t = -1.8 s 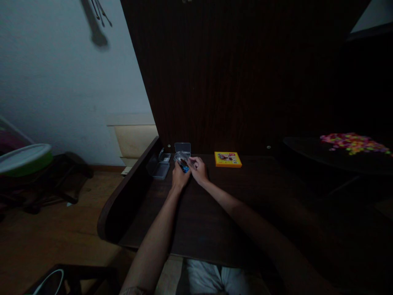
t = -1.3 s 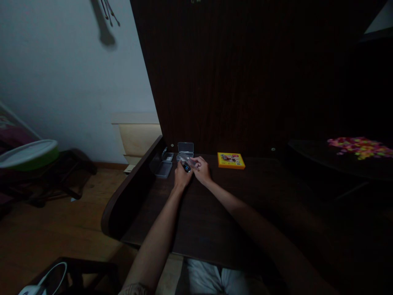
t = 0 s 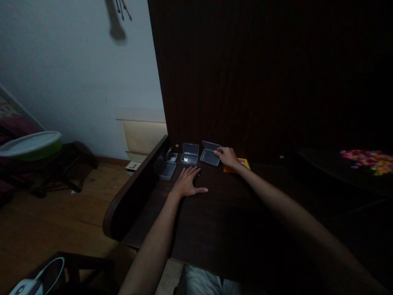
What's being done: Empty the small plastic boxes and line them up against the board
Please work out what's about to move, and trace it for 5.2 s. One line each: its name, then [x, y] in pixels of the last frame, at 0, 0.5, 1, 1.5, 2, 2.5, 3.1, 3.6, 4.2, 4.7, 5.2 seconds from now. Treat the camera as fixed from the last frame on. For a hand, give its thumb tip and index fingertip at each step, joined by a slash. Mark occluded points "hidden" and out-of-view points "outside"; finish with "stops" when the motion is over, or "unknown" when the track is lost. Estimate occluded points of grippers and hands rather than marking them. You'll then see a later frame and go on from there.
yellow hinged plastic box: [238, 166] [238, 166] [238, 166] [235, 164] [238, 169] [236, 179] [236, 175] [238, 177] [238, 175] [217, 159] [210, 161]
bunch of blue and dark beads: [197, 174] [198, 173] [198, 171] [198, 170] hidden hidden [205, 182] [205, 182] [205, 182] hidden hidden
bunch of green beads: hidden hidden hidden hidden hidden hidden [227, 179] [227, 180] [224, 174] [202, 165] [198, 166]
left hand: [207, 191]/[201, 170] [199, 175]/[200, 170] [201, 175]/[198, 167] [200, 172]/[200, 171] [203, 177]/[202, 171] [202, 177]/[202, 171] [200, 173]/[200, 167] [207, 181]/[207, 179] [215, 184]/[215, 174] [198, 174]/[193, 161] [197, 173]/[192, 158]
right hand: [214, 152]/[213, 153] [210, 156]/[215, 156] [211, 154]/[219, 156] [230, 161]/[231, 161] [237, 181]/[233, 166] [239, 186]/[234, 171] [241, 181]/[241, 177] [243, 182]/[242, 181] [235, 180]/[235, 179] [210, 170]/[208, 172] [206, 170]/[205, 178]

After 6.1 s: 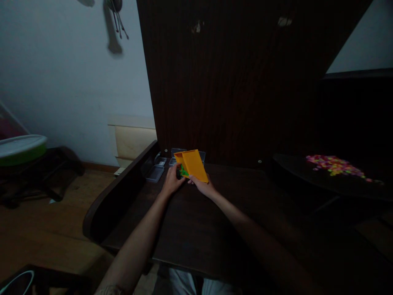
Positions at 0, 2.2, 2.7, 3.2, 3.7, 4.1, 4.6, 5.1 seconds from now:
yellow hinged plastic box: [191, 166] [187, 172] [225, 154] [230, 170] [221, 169] [219, 168] stops
bunch of green beads: [183, 171] hidden [181, 177] [184, 178] [184, 177] [184, 177] [182, 177] [178, 178]
right hand: [189, 176]/[188, 181] [190, 177]/[185, 170] [227, 160]/[227, 172] [237, 168]/[238, 175] [227, 167]/[227, 172] [224, 165]/[226, 169] [223, 163]/[227, 167] [226, 165]/[229, 167]

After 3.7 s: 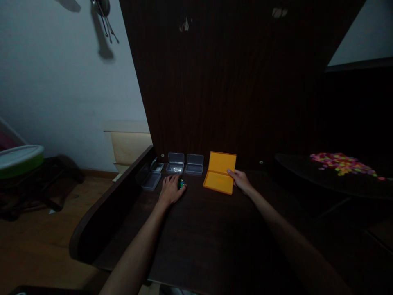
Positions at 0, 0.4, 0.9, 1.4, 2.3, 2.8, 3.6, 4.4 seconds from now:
left hand: [185, 185]/[182, 177] [185, 185]/[182, 176] [186, 186]/[179, 172] [160, 169]/[165, 170] [176, 177]/[178, 176] [187, 187]/[183, 177] [205, 208]/[206, 198] [209, 211]/[212, 196]
right hand: [226, 170]/[227, 175] [223, 168]/[226, 172] [222, 165]/[227, 170] [226, 168]/[229, 169] [223, 184]/[223, 184] [224, 185]/[224, 185] [226, 216]/[221, 205] [219, 214]/[215, 199]

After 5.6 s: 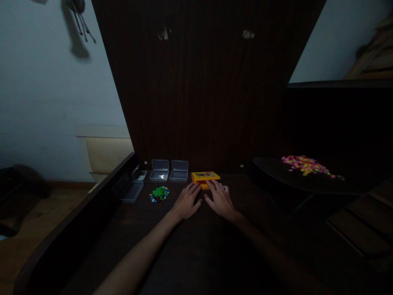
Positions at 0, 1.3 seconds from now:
right hand: [207, 194]/[206, 181] [207, 175]/[206, 163]

